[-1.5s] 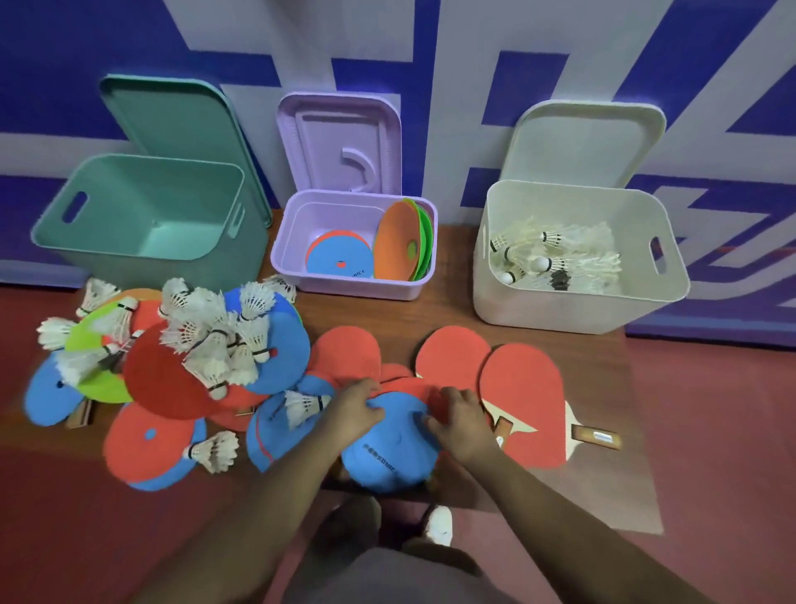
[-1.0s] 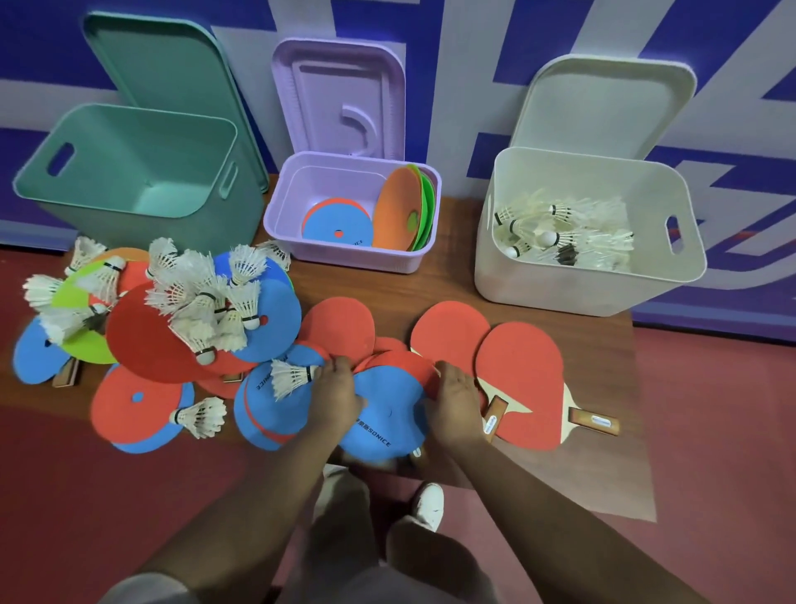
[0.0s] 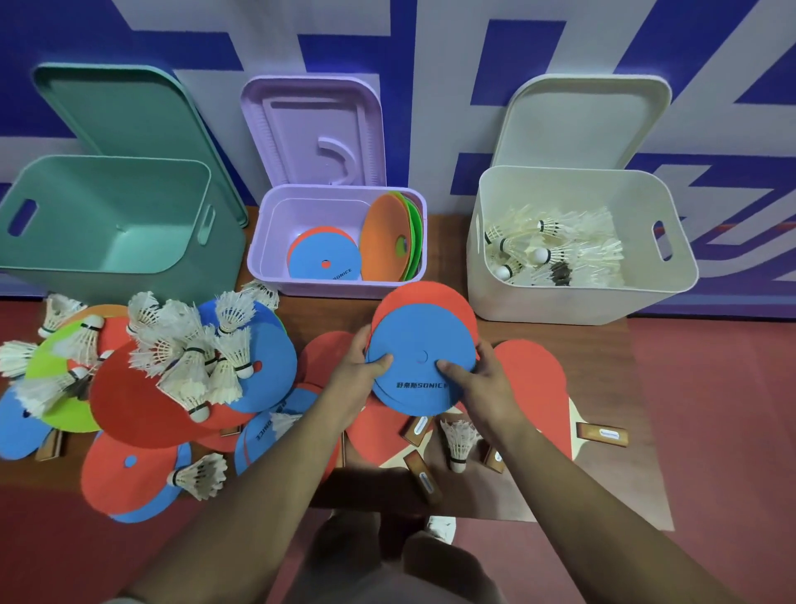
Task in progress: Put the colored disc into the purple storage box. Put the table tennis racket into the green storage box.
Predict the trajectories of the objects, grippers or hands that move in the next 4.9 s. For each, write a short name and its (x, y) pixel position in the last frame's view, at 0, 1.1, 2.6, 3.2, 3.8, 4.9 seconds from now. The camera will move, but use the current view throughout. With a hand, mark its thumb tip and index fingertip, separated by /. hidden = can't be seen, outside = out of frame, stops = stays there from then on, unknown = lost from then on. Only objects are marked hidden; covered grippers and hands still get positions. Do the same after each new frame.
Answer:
stack of blue and red discs: (423, 354) (378, 320) (325, 253) stops
red table tennis racket: (452, 361) (452, 361) (452, 361) (452, 361) (455, 359) (477, 357)
red table tennis racket: (531, 380) (531, 380) (531, 380) (531, 380) (525, 376) (526, 398)
left hand: (396, 355)/(388, 329) (339, 323)/(333, 304) (321, 297)/(328, 293) (428, 423)/(406, 415) (424, 408)/(428, 404) (459, 372)/(456, 356)
right hand: (438, 363)/(450, 346) (385, 336)/(395, 305) (378, 295)/(376, 288) (484, 427)/(481, 416) (478, 399)/(483, 410) (536, 359)/(526, 369)

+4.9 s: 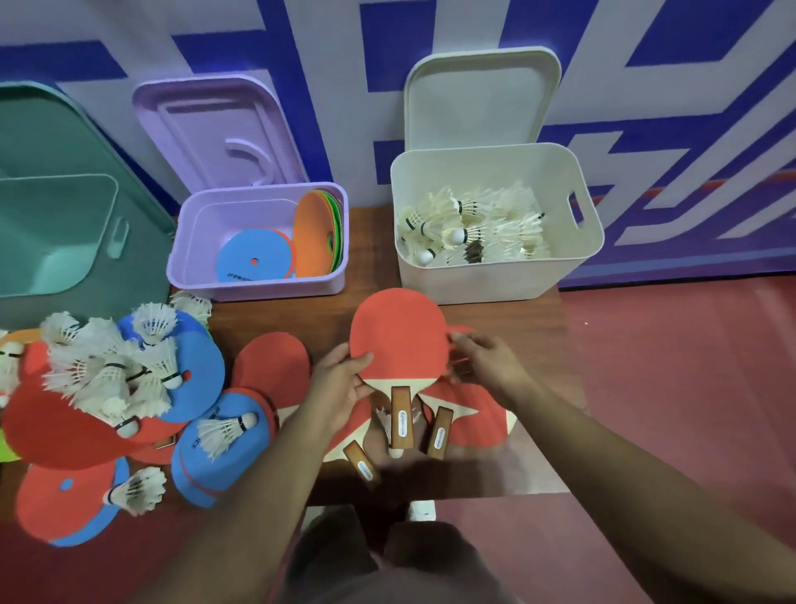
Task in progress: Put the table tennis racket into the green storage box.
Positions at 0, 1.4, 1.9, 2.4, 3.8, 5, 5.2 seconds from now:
red table tennis racket: (399, 342) (345, 334) (188, 311) outside (63, 288) (70, 278) (70, 278)
red table tennis racket: (458, 377) (431, 331) (266, 293) (15, 233) (63, 279) (70, 275) (70, 275)
left hand: (375, 359)/(375, 344) (336, 355)/(326, 340) (178, 335)/(179, 302) outside (60, 337)/(41, 363) (50, 389)/(62, 369) (38, 398)/(53, 371)
right hand: (453, 338)/(447, 349) (466, 322)/(474, 318) (271, 261)/(278, 265) outside/(15, 218) (60, 270)/(76, 245) (135, 372)/(138, 376) (139, 361)/(132, 378)

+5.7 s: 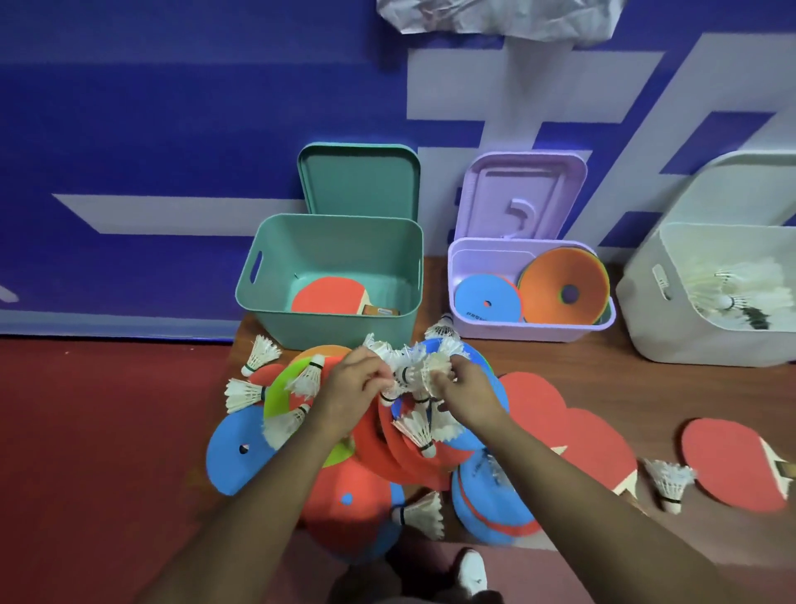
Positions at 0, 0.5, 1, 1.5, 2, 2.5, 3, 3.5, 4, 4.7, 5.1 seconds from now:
bunch of white shuttlecocks: (408, 367) (404, 356) (376, 340) (365, 347) (381, 337) (372, 341) (488, 331) (722, 307) (780, 281) (734, 299) (734, 299)
white shuttlecock: hidden hidden hidden hidden (442, 349) (423, 356) (537, 311) outside outside hidden hidden
left hand: (389, 381)/(391, 383) (396, 373)/(393, 329) (375, 362)/(372, 337) (368, 362)/(365, 340) (379, 360)/(378, 332) (367, 364)/(366, 339) (484, 360)/(486, 326) (729, 337)/(717, 299) (780, 307)/(752, 274) (729, 302)/(718, 278) (566, 343)/(576, 335)
right hand: (436, 374)/(438, 380) (413, 370)/(403, 360) (418, 364)/(431, 338) (434, 339)/(431, 339) (427, 353)/(436, 330) (442, 356)/(437, 361) (556, 304)/(556, 309) outside outside outside (687, 336)/(669, 319)

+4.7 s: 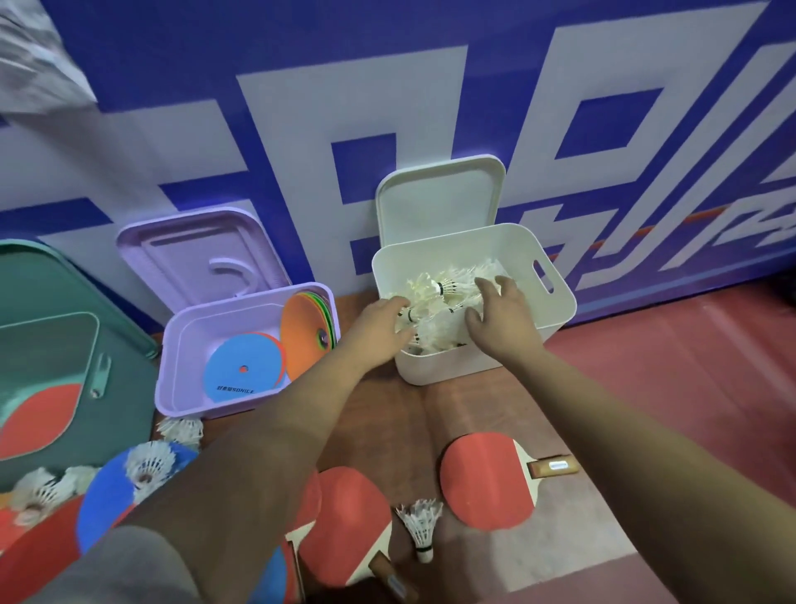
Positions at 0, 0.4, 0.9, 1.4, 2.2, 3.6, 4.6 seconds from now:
bunch of white shuttlecocks: (142, 538) (142, 538) (142, 538) (147, 536) (98, 493) (11, 505) outside
left hand: (413, 329)/(409, 302) (222, 432)/(225, 422) (95, 549)/(101, 514) (107, 575)/(122, 534) (96, 515)/(77, 475) (20, 538)/outside outside
right hand: (472, 310)/(480, 283) (310, 404)/(311, 380) (136, 517)/(143, 473) (173, 484)/(168, 486) (133, 440)/(141, 445) (106, 451)/(85, 445) (129, 526)/(166, 513)

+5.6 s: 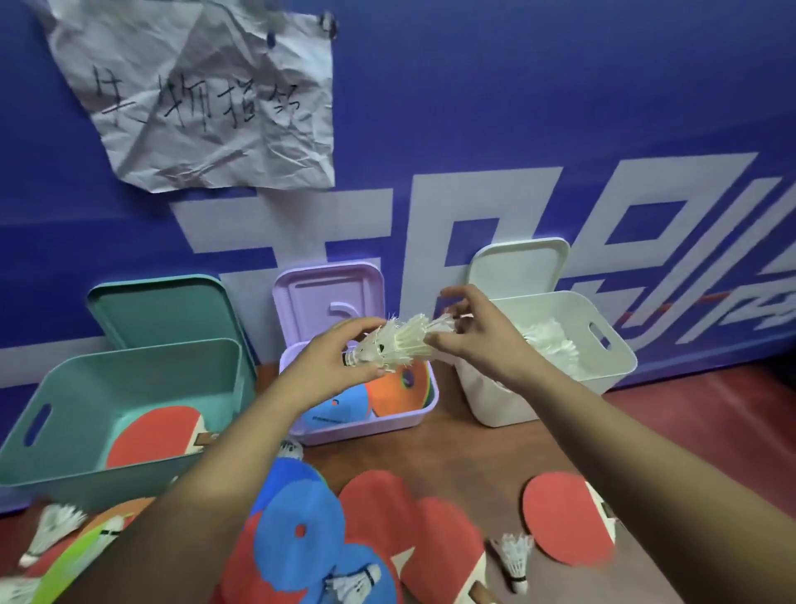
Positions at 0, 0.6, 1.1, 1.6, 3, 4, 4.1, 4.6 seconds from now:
bunch of white shuttlecocks: (400, 341) (531, 319) (502, 327) stops
white shuttlecock: (354, 584) (354, 584) (354, 584) (354, 584) (426, 542) (532, 350) (536, 364) hidden
white shuttlecock: (512, 559) (512, 559) (512, 559) (512, 559) (503, 549) (559, 338) (555, 349) hidden
left hand: (385, 371)/(390, 324) (532, 333)/(522, 306) (497, 338)/(488, 314) (398, 381)/(391, 366) (414, 532)/(414, 520) (542, 358)/(527, 343) (539, 358)/(516, 332) (450, 570)/(458, 570)
right hand: (424, 340)/(436, 303) (553, 316)/(560, 296) (533, 319)/(533, 304) (462, 367)/(458, 350) (516, 549)/(508, 547) (555, 347)/(567, 322) (564, 347)/(576, 324) (518, 556)/(513, 547)

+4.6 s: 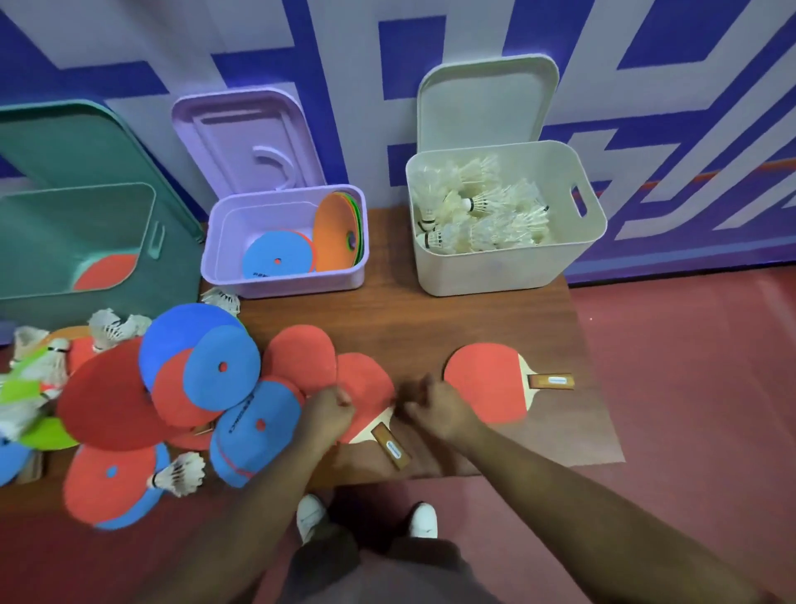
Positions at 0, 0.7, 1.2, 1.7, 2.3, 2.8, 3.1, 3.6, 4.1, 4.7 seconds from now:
red table tennis racket: (364, 395) (384, 387) (406, 382) (396, 353) (182, 278) outside outside (47, 252) (83, 275) outside
red table tennis racket: (489, 382) (489, 382) (488, 382) (482, 373) (253, 227) outside outside (39, 244) (81, 267) outside
left hand: (348, 410)/(353, 410) (381, 421)/(382, 419) (389, 405)/(385, 388) (378, 373)/(372, 353) (176, 323)/(152, 288) outside outside (14, 247)/(17, 251) (57, 268)/(52, 266) outside
right hand: (408, 405)/(411, 398) (425, 432)/(437, 425) (527, 386)/(535, 372) (522, 412)/(538, 412) (297, 285)/(324, 287) (40, 264)/(64, 256) (23, 263)/(30, 238) (84, 260)/(89, 242) (117, 279)/(130, 263) (55, 313)/(56, 314)

